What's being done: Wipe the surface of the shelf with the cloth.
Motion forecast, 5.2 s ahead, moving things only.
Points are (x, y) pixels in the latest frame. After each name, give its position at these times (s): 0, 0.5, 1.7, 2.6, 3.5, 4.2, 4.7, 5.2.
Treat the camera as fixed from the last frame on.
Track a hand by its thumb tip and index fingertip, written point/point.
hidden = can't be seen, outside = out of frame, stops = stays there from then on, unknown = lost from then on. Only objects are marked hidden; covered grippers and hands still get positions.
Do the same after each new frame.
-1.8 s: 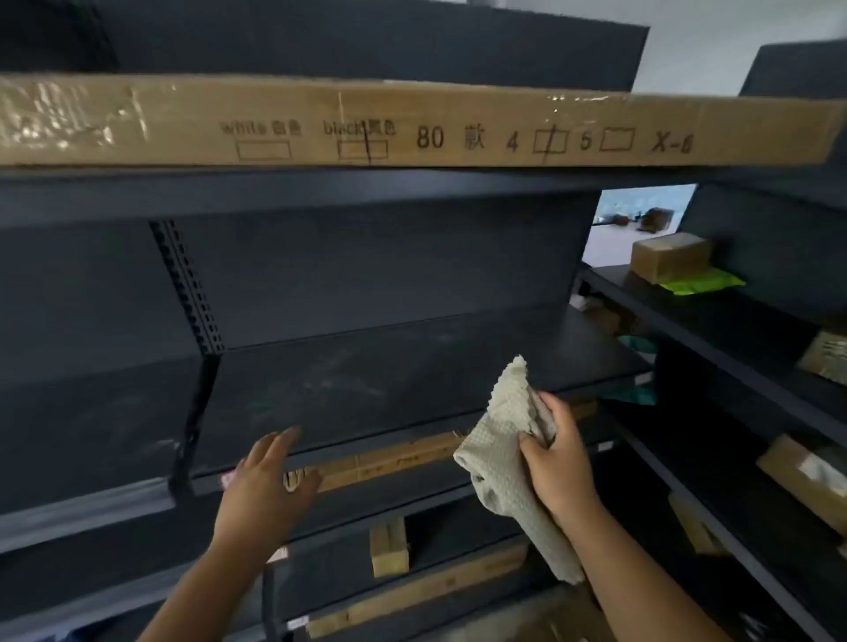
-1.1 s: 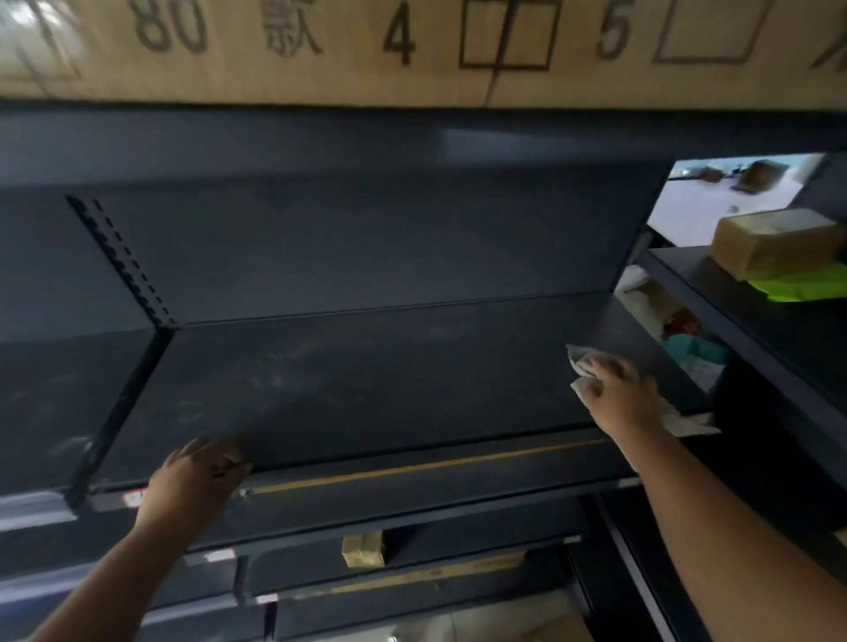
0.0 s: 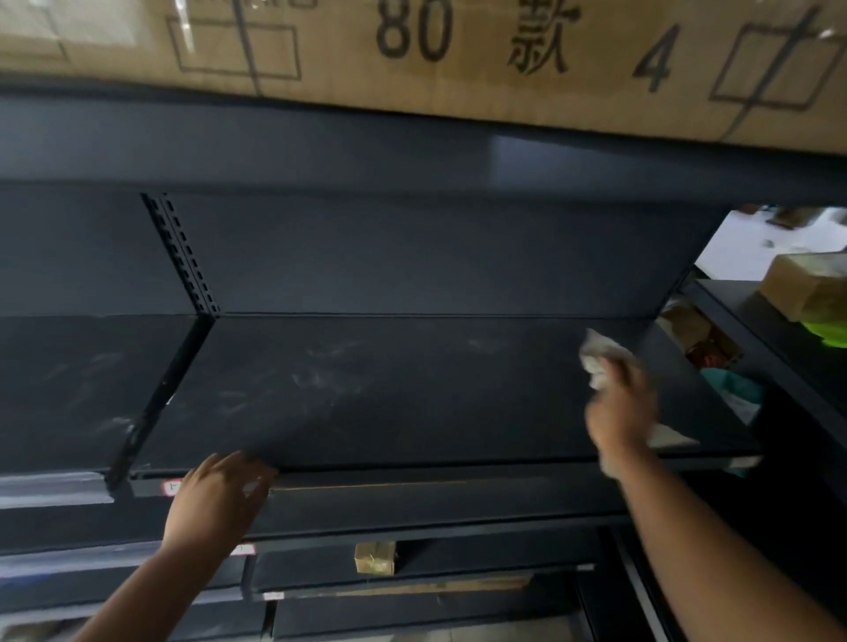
beige cleaning cloth: (611, 377) (558, 344) (391, 334) (391, 385) (422, 330) (309, 362) (130, 404) (130, 398)
left hand: (266, 480)/(267, 484) (272, 476)/(270, 485) (226, 505)/(247, 484) (89, 502)/(120, 479) (60, 514)/(90, 476) outside outside outside
right hand: (607, 401)/(603, 365) (540, 353)/(540, 332) (377, 345)/(371, 327) (380, 416)/(382, 386) (410, 340)/(416, 319) (310, 374)/(312, 344) (124, 425)/(121, 394) (94, 416)/(121, 382)

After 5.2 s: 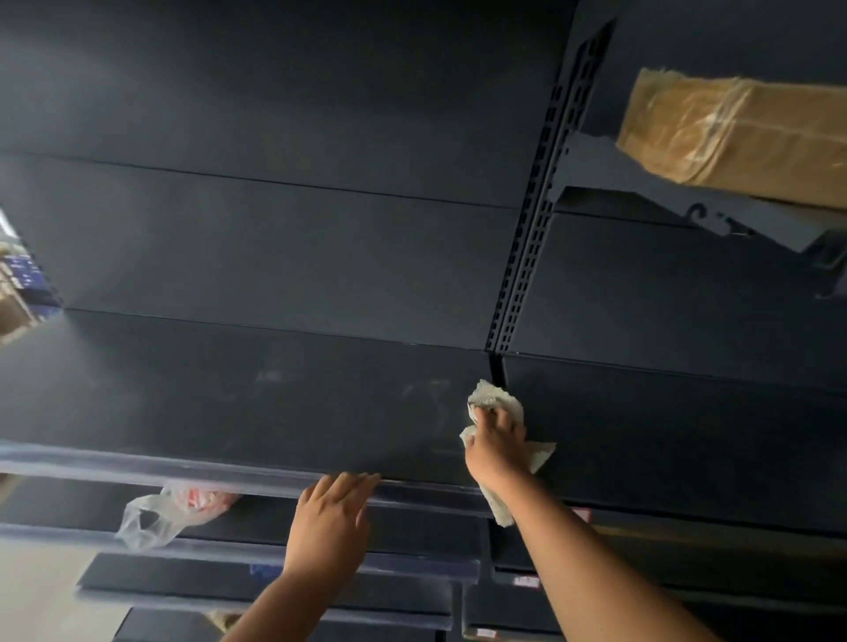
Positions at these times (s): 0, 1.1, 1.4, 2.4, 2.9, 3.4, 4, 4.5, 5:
beige cleaning cloth: (496, 424) (370, 392) (251, 392) (417, 356) (332, 340) (425, 409) (121, 386) (295, 385) (241, 350)
left hand: (360, 514)/(375, 486) (227, 457)/(226, 458) (187, 446)/(183, 454) (187, 437)/(178, 450) (182, 449)/(181, 451) (157, 450)/(165, 434) (13, 418)/(20, 418) stops
right hand: (472, 436)/(479, 408) (353, 423)/(354, 384) (260, 415)/(246, 394) (414, 362)/(406, 342) (308, 351)/(305, 339) (414, 421)/(421, 395) (100, 413)/(106, 380) (272, 400)/(290, 371) (241, 356)/(244, 331)

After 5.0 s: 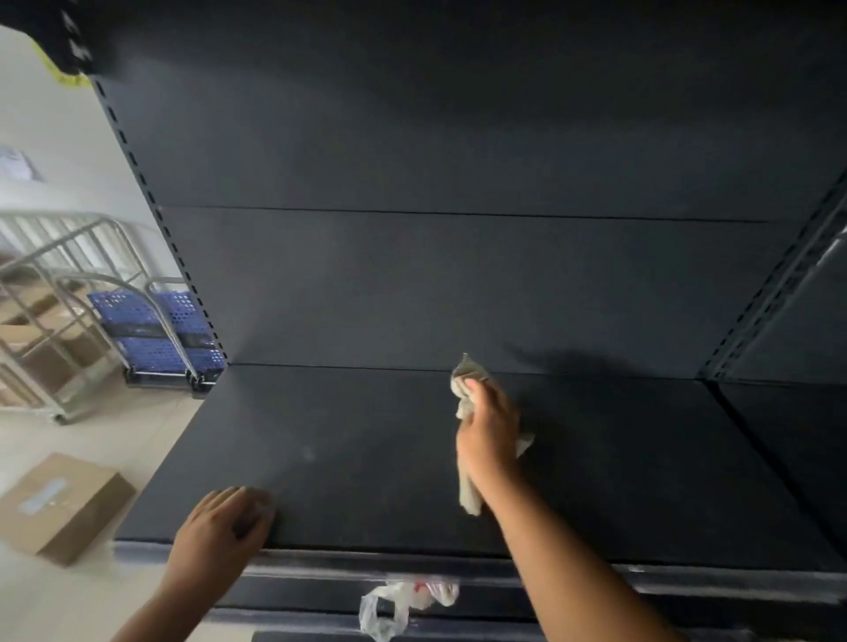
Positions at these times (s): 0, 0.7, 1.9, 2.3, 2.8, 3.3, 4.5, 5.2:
beige cleaning cloth: (471, 410) (322, 396) (268, 458) (341, 429) (270, 408) (255, 380) (118, 480) (227, 396)
left hand: (267, 516)/(267, 513) (263, 518)/(262, 522) (135, 494)/(144, 488) (141, 496)/(140, 491) (101, 489)/(103, 482) (74, 511)/(70, 501) (46, 476)/(50, 471) (36, 481)/(43, 471)
right hand: (476, 418)/(468, 387) (313, 409)/(303, 387) (273, 461)/(275, 425) (320, 447)/(328, 416) (272, 410)/(269, 383) (237, 388)/(233, 375) (80, 513)/(88, 478) (231, 399)/(224, 362)

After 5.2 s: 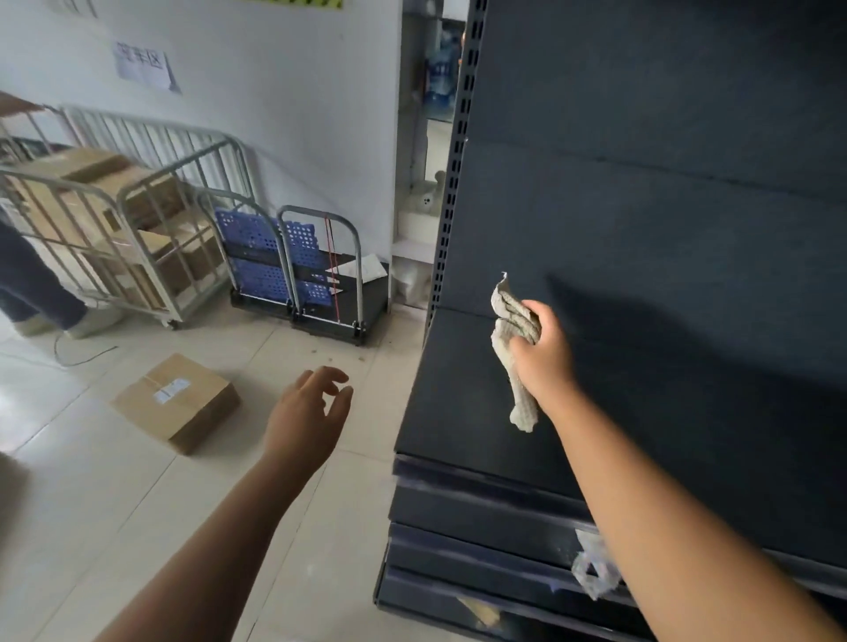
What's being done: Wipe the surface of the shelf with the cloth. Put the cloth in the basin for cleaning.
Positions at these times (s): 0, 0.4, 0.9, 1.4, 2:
beige cleaning cloth: (512, 342) (545, 348) (257, 564) outside outside
left hand: (349, 387)/(346, 379) (406, 402)/(401, 392) (256, 610)/(196, 554) outside outside
right hand: (519, 346)/(511, 308) (542, 342)/(545, 301) (231, 565)/(223, 502) outside outside

